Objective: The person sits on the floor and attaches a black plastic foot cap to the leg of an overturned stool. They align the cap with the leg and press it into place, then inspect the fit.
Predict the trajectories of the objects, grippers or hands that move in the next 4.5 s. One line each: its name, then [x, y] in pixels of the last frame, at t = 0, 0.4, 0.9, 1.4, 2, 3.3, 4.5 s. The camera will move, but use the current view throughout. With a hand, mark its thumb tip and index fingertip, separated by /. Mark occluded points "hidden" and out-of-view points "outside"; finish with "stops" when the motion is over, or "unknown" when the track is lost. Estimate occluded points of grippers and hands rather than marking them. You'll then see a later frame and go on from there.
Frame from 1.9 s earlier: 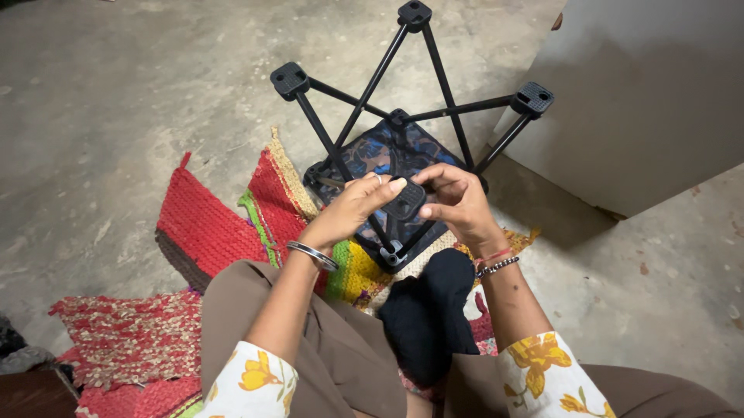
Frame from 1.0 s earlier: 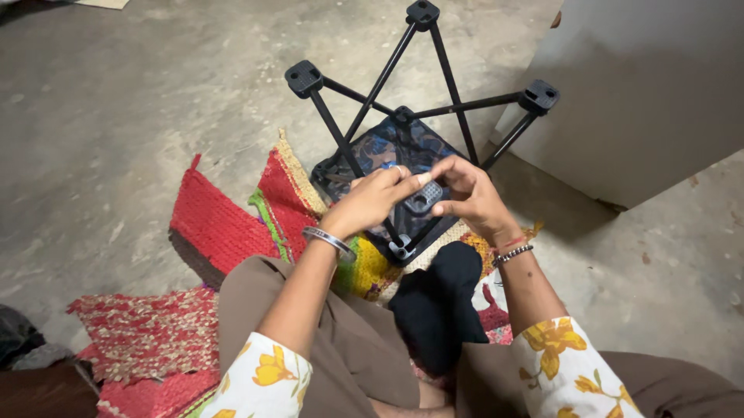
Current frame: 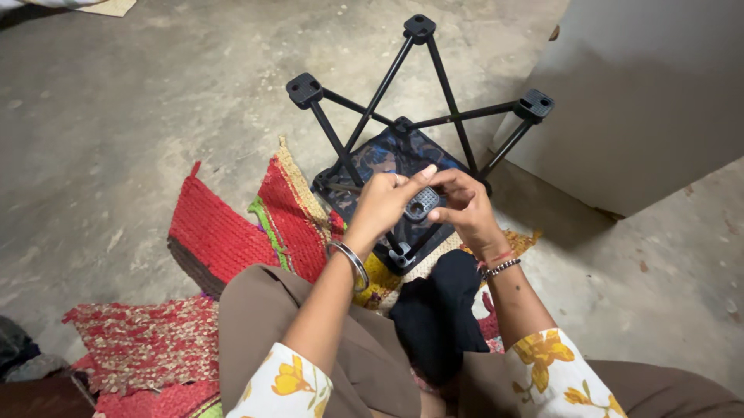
black plastic foot cap: [422, 204] [425, 199] [420, 181] stops
black cloth pouch: [437, 316] [437, 316] [437, 316] [437, 316] [469, 304] [469, 309] [458, 296]
left hand: [431, 168]/[420, 204] [433, 168]/[415, 200] [405, 193]/[378, 171] [480, 261]/[474, 234] [455, 259]/[453, 248] [468, 273]/[467, 267] [437, 246]/[438, 249]
right hand: [430, 219]/[432, 187] [437, 212]/[436, 183] [528, 255]/[523, 244] [520, 282]/[513, 277] [497, 279]/[499, 276] [488, 276]/[488, 249] [497, 261]/[496, 253]

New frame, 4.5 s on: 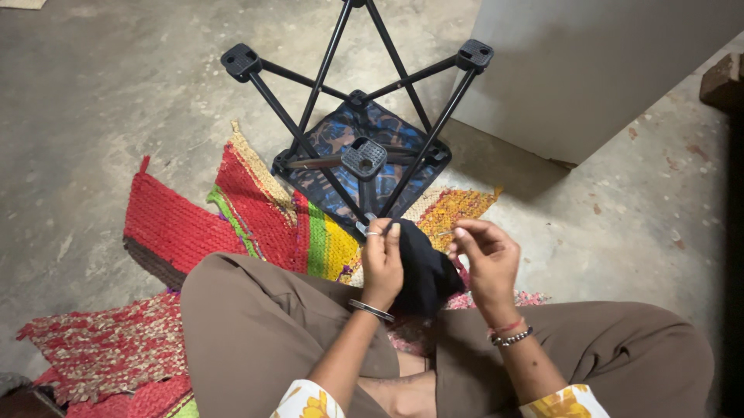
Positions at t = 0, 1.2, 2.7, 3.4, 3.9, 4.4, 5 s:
black folding stool: [363, 124] [363, 124] [363, 124] [363, 124] [363, 124] [363, 133] [400, 142]
black plastic foot cap: [364, 157] [364, 157] [364, 157] [364, 157] [380, 171] [379, 175] [354, 179]
black cloth pouch: [421, 272] [412, 283] [420, 285] [416, 298] stops
left hand: [396, 225]/[398, 227] [430, 245]/[428, 246] [421, 237]/[421, 240] [368, 201]/[369, 187] [361, 143]/[361, 143] [372, 143]/[384, 157] [352, 146]/[366, 158]
right hand: [456, 233]/[454, 224] [437, 240]/[443, 250] [487, 220]/[476, 237] [469, 228]/[462, 230] [467, 239]/[459, 227] [448, 171]/[450, 185] [442, 178]/[442, 184]

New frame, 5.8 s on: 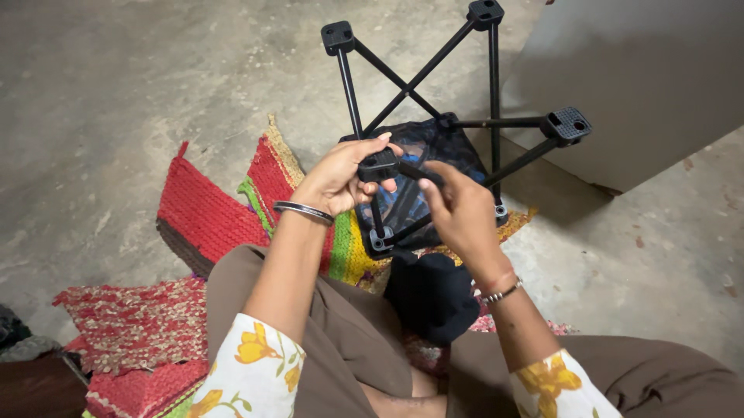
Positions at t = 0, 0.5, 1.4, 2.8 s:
left hand: [384, 134]/[396, 153] [378, 134]/[389, 148] [395, 136]/[384, 172] [395, 140]/[396, 162]
right hand: [425, 185]/[431, 170] [412, 176]/[416, 161] [406, 181]/[410, 165] [407, 182]/[409, 165]

